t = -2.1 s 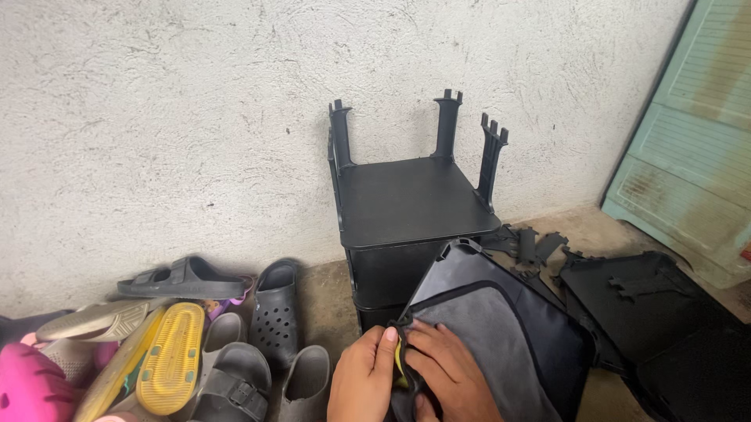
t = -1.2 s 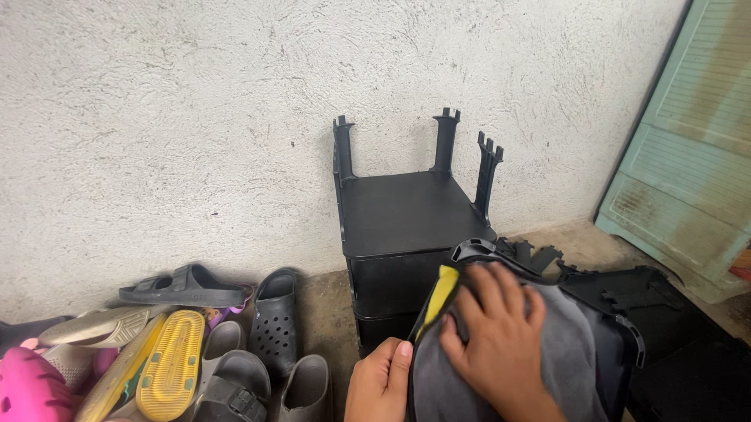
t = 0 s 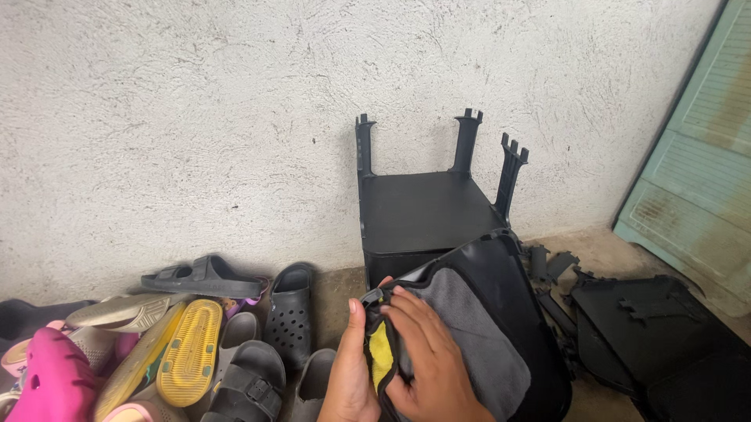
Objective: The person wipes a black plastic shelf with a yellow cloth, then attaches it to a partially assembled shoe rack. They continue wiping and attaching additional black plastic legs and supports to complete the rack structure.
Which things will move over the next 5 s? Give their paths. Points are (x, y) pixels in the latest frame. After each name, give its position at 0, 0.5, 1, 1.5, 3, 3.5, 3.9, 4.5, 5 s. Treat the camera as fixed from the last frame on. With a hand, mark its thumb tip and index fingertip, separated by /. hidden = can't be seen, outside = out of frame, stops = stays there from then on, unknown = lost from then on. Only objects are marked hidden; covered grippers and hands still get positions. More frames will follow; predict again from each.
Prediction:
black plastic shelf panel: (475, 334) (476, 335) (477, 332) (483, 334) (434, 330) (414, 309) (421, 322) (421, 340) (484, 356)
grey and yellow cloth: (446, 346) (485, 337) (454, 337) (450, 338) (517, 290) (612, 276) (535, 356) (535, 370) (591, 324)
left hand: (350, 302)/(393, 287) (352, 306)/(395, 291) (346, 311)/(391, 290) (352, 319)/(395, 296) (293, 297)/(330, 293) (263, 294)/(304, 281) (285, 297)/(322, 280) (321, 308)/(339, 309) (376, 348)/(377, 342)
right hand: (389, 361)/(390, 310) (427, 324)/(445, 278) (401, 357)/(403, 298) (400, 346)/(420, 294) (503, 276)/(502, 251) (675, 268)/(633, 264) (527, 325)/(533, 296) (532, 347)/(536, 320) (579, 341)/(589, 328)

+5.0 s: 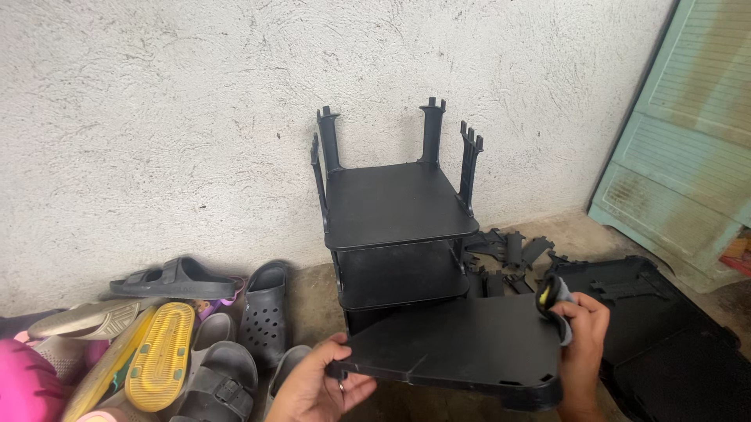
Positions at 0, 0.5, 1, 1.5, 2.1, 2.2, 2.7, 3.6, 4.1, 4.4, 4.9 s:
black plastic shelf panel: (452, 346) (489, 337) (443, 347) (454, 357) (464, 349) (488, 325) (484, 325) (450, 350) (438, 349) (445, 352) (455, 339)
grey and yellow cloth: (556, 307) (620, 302) (624, 316) (409, 371) (553, 311) (572, 337) (428, 358) (448, 265) (431, 269) (439, 259) (460, 233)
left hand: (342, 345)/(346, 339) (370, 356)/(387, 359) (360, 352)/(373, 363) (328, 335)/(386, 357) (345, 328)/(396, 326) (412, 385)/(423, 332) (395, 354)/(399, 323) (397, 354)/(405, 331) (395, 359)/(403, 342) (388, 365)/(401, 335) (380, 363)/(392, 333)
right hand: (545, 324)/(553, 311) (603, 323)/(616, 320) (661, 317)/(653, 301) (363, 413)/(356, 372) (558, 296)/(547, 318) (589, 303)/(572, 325) (378, 389)/(386, 334) (386, 308)/(397, 289) (385, 319)/(401, 304) (389, 275)/(388, 260) (455, 198)/(456, 208)

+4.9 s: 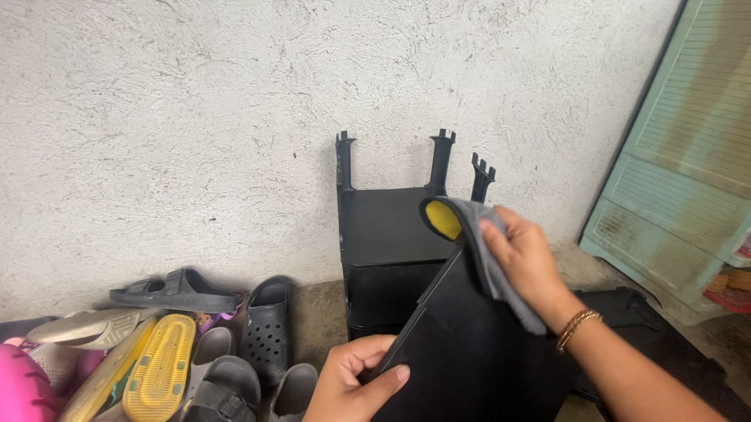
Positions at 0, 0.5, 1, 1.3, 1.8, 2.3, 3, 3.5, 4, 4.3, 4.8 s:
black plastic shelf panel: (475, 352) (456, 243) (449, 95) (491, 10) (517, 113) (566, 78) (654, 131) outside outside (701, 145) (569, 116)
grey and yellow cloth: (481, 252) (559, 174) (580, 183) (499, 196) (620, 200) hidden hidden hidden hidden hidden hidden
partially assembled black shoe rack: (399, 244) (399, 244) (399, 244) (399, 244) (399, 244) (399, 244) (399, 244) (413, 229) (465, 257) (474, 263) (539, 276)
left hand: (405, 370)/(416, 343) (404, 288)/(406, 272) (389, 113)/(397, 111) (436, 67)/(446, 62) (477, 92)/(465, 103) outside/(514, 11) (352, 159)/(317, 169) (365, 251)/(352, 215) (425, 270)/(408, 250) (440, 253)/(426, 238) (462, 172)/(448, 150)
right hand: (480, 219)/(477, 228) (579, 130)/(560, 136) (588, 153)/(589, 143) (515, 166)/(510, 157) (598, 222)/(621, 211) outside outside/(612, 3) outside/(617, 19) (549, 96)/(605, 97) (493, 168)/(538, 160) (530, 6)/outside

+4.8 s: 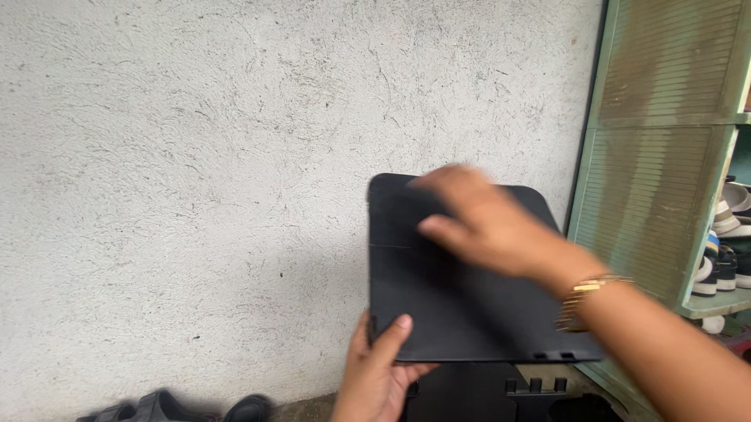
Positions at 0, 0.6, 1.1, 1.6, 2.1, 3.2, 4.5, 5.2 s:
black plastic shelf panel: (469, 275) (466, 272) (469, 292) (462, 293) (457, 297) (446, 306) (465, 306) (455, 300)
partially assembled black shoe rack: (469, 393) (469, 393) (458, 404) (443, 401) (433, 405) (436, 402) stops
left hand: (406, 316)/(401, 293) (404, 323)/(338, 268) (422, 394)/(388, 346) (408, 395)/(397, 350) (403, 396)/(393, 348) (401, 365)/(396, 329) (415, 384)/(370, 320) (414, 384)/(369, 320)
right hand: (429, 229)/(421, 186) (536, 323)/(482, 279) (551, 354)/(493, 302) (537, 331)/(482, 296) (530, 334)/(476, 296) (544, 340)/(539, 289) (583, 316)/(574, 308) (573, 315)/(562, 305)

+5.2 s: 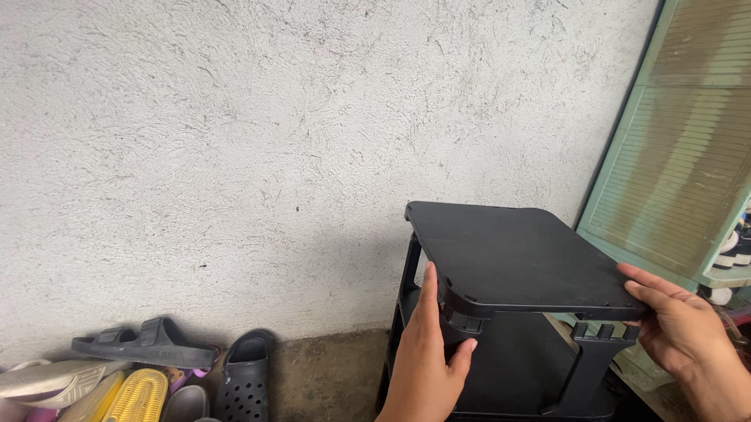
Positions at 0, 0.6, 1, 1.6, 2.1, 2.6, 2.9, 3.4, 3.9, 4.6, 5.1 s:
black plastic shelf panel: (513, 254) (507, 262) (505, 262) (497, 263) (505, 260) (502, 261) (502, 263) (504, 264) (498, 261) (516, 252) (591, 211)
partially assembled black shoe rack: (510, 363) (507, 366) (508, 365) (505, 366) (508, 365) (507, 358) (506, 360) (515, 364) (510, 363) (521, 358) (510, 334)
left hand: (473, 339)/(425, 265) (474, 339)/(429, 263) (474, 341)/(454, 268) (474, 339)/(444, 266) (470, 341)/(457, 275) (467, 341)/(455, 281) (464, 343)/(447, 276) (466, 343)/(444, 283) (465, 341)/(442, 282) (458, 309)/(432, 261) (474, 340)/(465, 323)
right hand: (636, 283)/(621, 272) (627, 283)/(614, 274) (624, 282)/(611, 273) (617, 282)/(605, 272) (621, 283)/(610, 271) (621, 285)/(611, 269) (620, 288)/(610, 271) (618, 288)/(609, 272) (616, 286)/(605, 270) (629, 284)/(617, 264) (666, 305)/(647, 306)

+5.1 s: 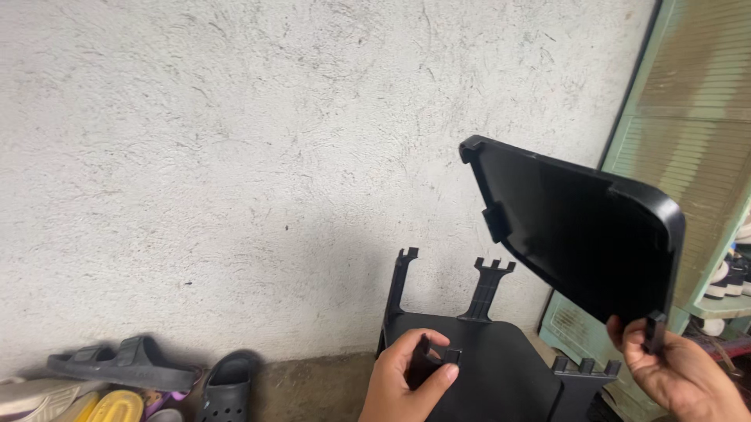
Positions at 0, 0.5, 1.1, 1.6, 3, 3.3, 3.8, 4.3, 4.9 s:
black plastic shelf panel: (575, 234) (524, 283) (484, 279) (503, 281) (506, 247) (461, 274) (454, 283) (454, 282) (463, 279)
partially assembled black shoe rack: (487, 363) (474, 379) (463, 384) (463, 384) (463, 384) (452, 370) stops
left hand: (453, 369)/(445, 350) (452, 366)/(442, 347) (462, 366)/(454, 327) (407, 352)/(382, 317) (493, 387)/(414, 324) (441, 387)/(421, 349) (440, 383)/(414, 345) (438, 382)/(412, 349) (440, 380)/(409, 342)
right hand: (649, 330)/(631, 330) (659, 318)/(641, 297) (605, 284)/(590, 266) (665, 328)/(669, 287) (535, 328)/(481, 280) (502, 317)/(433, 289) (489, 319)/(430, 289) (512, 330)/(429, 289) (509, 323)/(434, 288)

